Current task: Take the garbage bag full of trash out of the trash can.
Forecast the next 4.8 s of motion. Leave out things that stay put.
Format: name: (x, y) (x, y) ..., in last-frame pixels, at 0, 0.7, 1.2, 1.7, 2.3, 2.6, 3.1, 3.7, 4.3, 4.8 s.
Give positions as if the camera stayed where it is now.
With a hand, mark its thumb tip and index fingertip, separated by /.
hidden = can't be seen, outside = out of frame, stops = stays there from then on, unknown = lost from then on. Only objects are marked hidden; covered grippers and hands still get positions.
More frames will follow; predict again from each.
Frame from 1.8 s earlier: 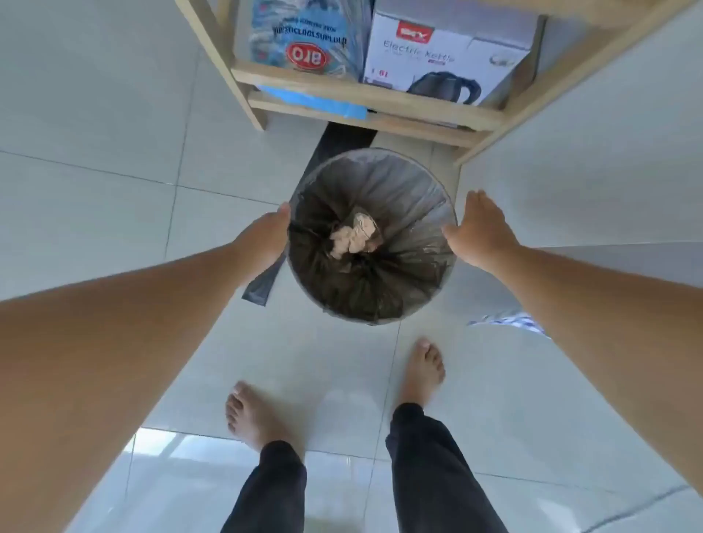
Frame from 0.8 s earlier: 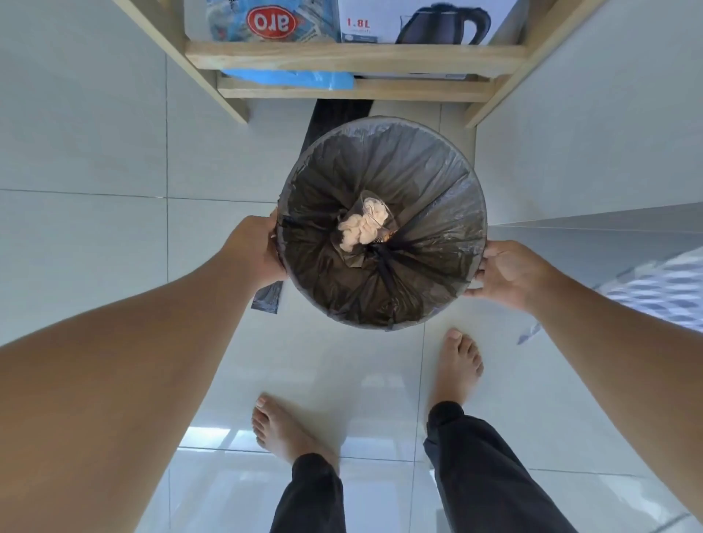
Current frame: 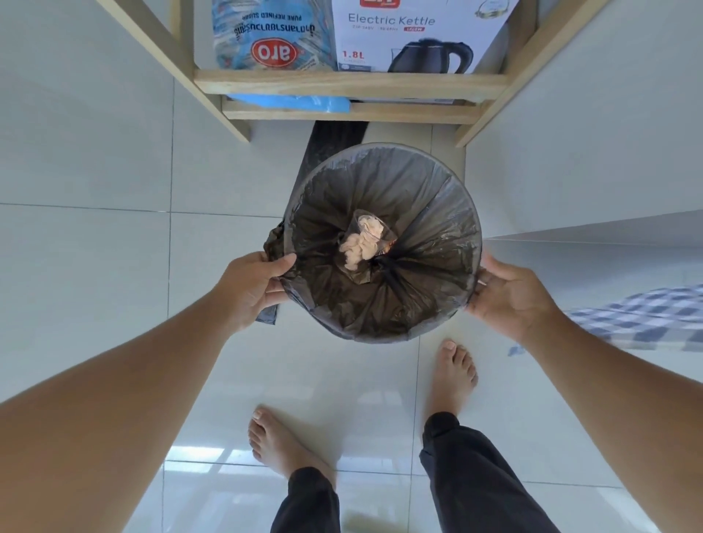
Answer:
black garbage bag with trash: (380, 243) (370, 253) (366, 257) (369, 238) (376, 248) (378, 247) (380, 222) (372, 240) (362, 199) (357, 266)
left hand: (295, 262)/(293, 264) (295, 283)/(301, 281) (301, 298)/(308, 284) (268, 312)/(284, 284) (281, 234)/(298, 251) (279, 240)/(279, 246) (226, 250)/(252, 224) (270, 238)/(273, 246) (38, 89)/(50, 80) (299, 183)/(301, 192)
right hand: (475, 257)/(461, 259) (468, 223)/(478, 265) (450, 268)/(463, 287) (521, 220)/(489, 232) (461, 283)/(452, 259) (453, 281)/(478, 287) (505, 230)/(499, 228) (443, 235)/(443, 246) (675, 59)/outside (399, 196)/(405, 183)

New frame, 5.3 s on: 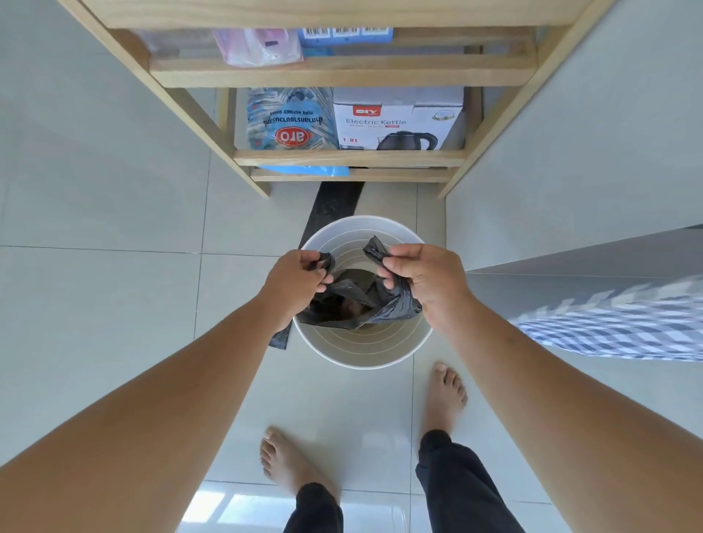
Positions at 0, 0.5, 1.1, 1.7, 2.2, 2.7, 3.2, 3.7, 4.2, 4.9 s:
black garbage bag with trash: (357, 300) (361, 301) (356, 296) (357, 305) (354, 305) (347, 305) (342, 308) (363, 303) (359, 303) (349, 294)
left hand: (318, 272)/(323, 260) (309, 281)/(324, 270) (326, 273)/(337, 273) (346, 279)/(348, 273) (348, 249)/(352, 269) (339, 243)/(340, 266) (327, 249)/(331, 266) (324, 292)/(326, 293) (343, 280)/(336, 291) (286, 270)/(298, 277)
right hand: (384, 268)/(390, 257) (399, 269)/(394, 263) (383, 270)/(380, 256) (363, 278)/(370, 257) (357, 280)/(363, 254) (357, 260)/(352, 271) (337, 277)/(338, 266) (374, 284)/(366, 286) (367, 286)/(362, 286) (431, 283)/(430, 294)

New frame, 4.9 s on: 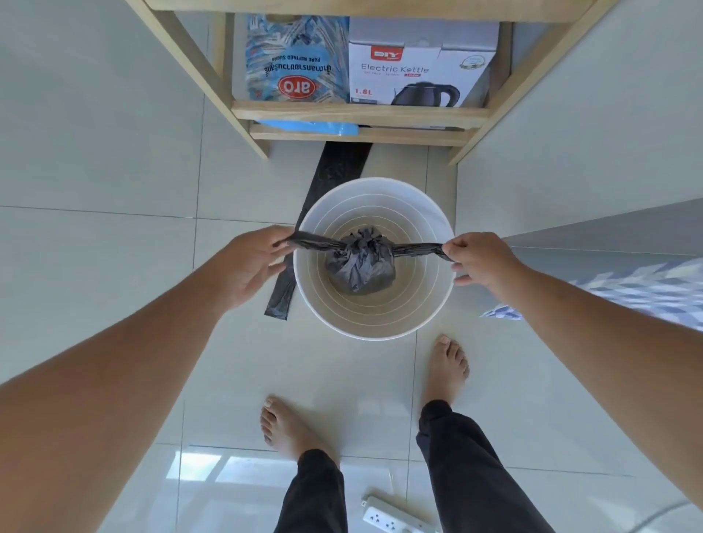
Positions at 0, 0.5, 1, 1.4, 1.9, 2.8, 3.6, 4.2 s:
black garbage bag with trash: (361, 262) (375, 263) (369, 270) (366, 267) (375, 272) (373, 280) (381, 276) (372, 275)
left hand: (294, 233)/(308, 241) (343, 235)/(357, 218) (361, 244)/(359, 244) (345, 238)/(359, 233) (382, 257)/(384, 249) (374, 244)/(380, 243) (372, 264)/(371, 253) (339, 266)/(339, 270)
right hand: (448, 253)/(446, 263) (407, 233)/(405, 233) (401, 262)/(408, 233) (389, 241)/(393, 235) (378, 218)/(380, 222) (392, 247)/(386, 254) (388, 264)/(377, 262) (410, 258)/(408, 263)

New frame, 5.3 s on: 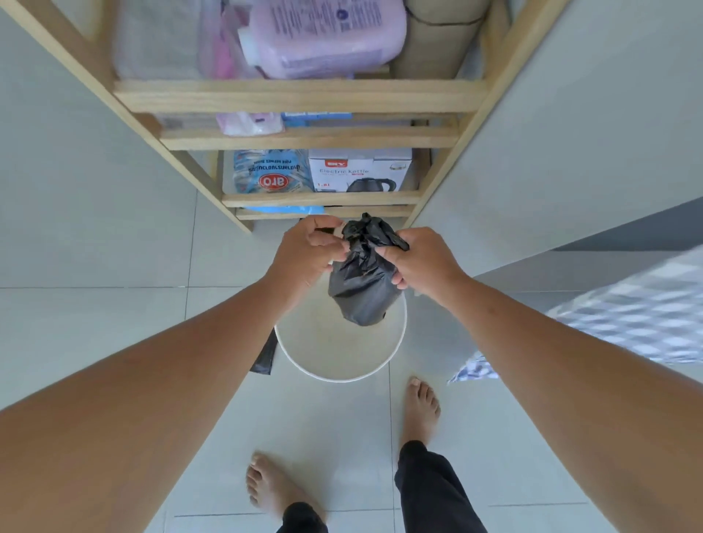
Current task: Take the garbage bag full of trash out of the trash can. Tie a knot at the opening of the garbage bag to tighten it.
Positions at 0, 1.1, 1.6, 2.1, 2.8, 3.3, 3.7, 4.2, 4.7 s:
black garbage bag with trash: (364, 275) (449, 309) (465, 315) (425, 319) (431, 301) stops
empty black garbage bag: (265, 354) (265, 354) (265, 354) (265, 354) (265, 354) (265, 354) (232, 338) (201, 323) (14, 344)
left hand: (348, 250)/(345, 227) (465, 328)/(467, 327) (442, 309)/(447, 309) (423, 290)/(427, 295) (196, 298)/(201, 302) (211, 328)/(217, 330) (263, 344)/(262, 342) (240, 356)/(242, 352) (140, 338)/(161, 353)
right hand: (381, 245)/(389, 253) (498, 313)/(501, 315) (488, 303)/(488, 307) (454, 306)/(456, 306) (273, 296)/(273, 290) (266, 320)/(260, 320) unknown

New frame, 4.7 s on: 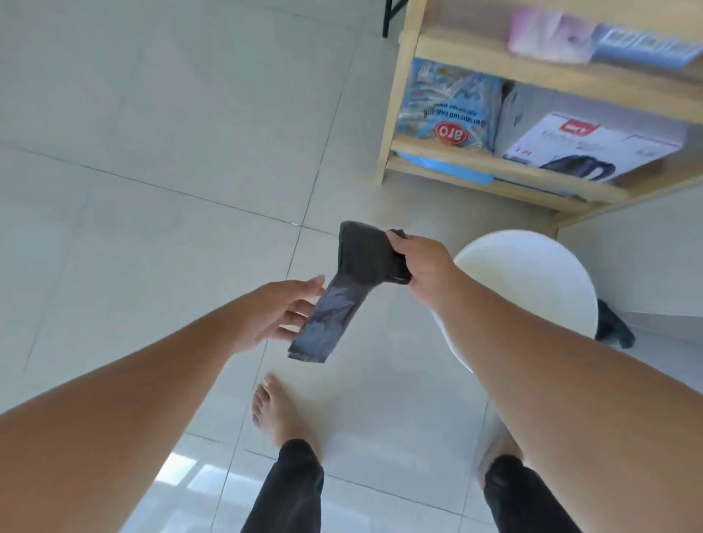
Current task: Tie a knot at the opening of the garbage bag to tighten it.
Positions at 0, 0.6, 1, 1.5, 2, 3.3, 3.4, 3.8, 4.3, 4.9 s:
empty black garbage bag: (357, 269) (447, 278) (495, 283) (498, 259) (480, 282) (544, 264) (542, 258) (526, 257) (536, 297) (555, 328)
left hand: (326, 280)/(329, 300) (499, 239)/(481, 244) (523, 201)/(518, 234) (499, 206)/(499, 232) (500, 204)/(496, 226) (591, 282)/(554, 284) (590, 294)/(558, 283) (490, 251)/(504, 247) (475, 249)/(494, 257) (508, 325)/(505, 295)
right hand: (377, 237)/(383, 242) (521, 230)/(523, 224) (582, 223)/(535, 270) (617, 270)/(604, 280) (535, 318)/(525, 308) (589, 276)/(600, 294) (594, 272)/(608, 293) (633, 263)/(626, 270) outside outside/(700, 348)

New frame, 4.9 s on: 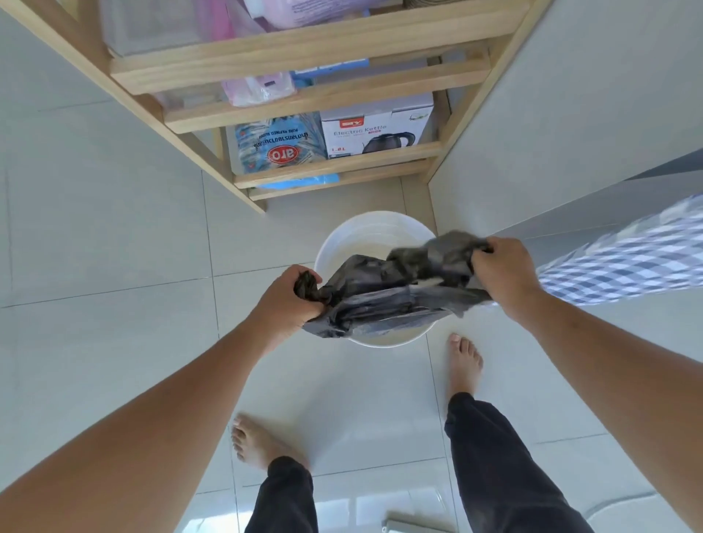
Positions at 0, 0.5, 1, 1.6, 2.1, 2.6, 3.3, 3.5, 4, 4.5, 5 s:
empty black garbage bag: (393, 288) (381, 277) (379, 259) (358, 257) (354, 266) (353, 288) (319, 246) (317, 246) (318, 259) (315, 272) (315, 264)
white round trash can: (380, 279) (380, 279) (380, 279) (380, 279) (380, 279) (354, 303) (325, 263) stops
left hand: (323, 312)/(322, 286) (287, 241)/(320, 264) (312, 245)/(314, 277) (318, 235)/(316, 244) (310, 253)/(307, 262) (292, 356)/(300, 343) (264, 286)/(257, 294) (245, 245)/(231, 269) (248, 298)/(251, 288) (277, 329)/(281, 307) (258, 299)/(266, 291)
right hand: (481, 262)/(472, 265) (472, 254)/(467, 269) (451, 229)/(451, 244) (409, 223)/(404, 229) (463, 317)/(461, 330) (430, 308)/(427, 305) (379, 295)/(379, 299) (381, 302)/(378, 301) (370, 320)/(368, 321) (368, 320)/(376, 320) (388, 284)/(379, 284)

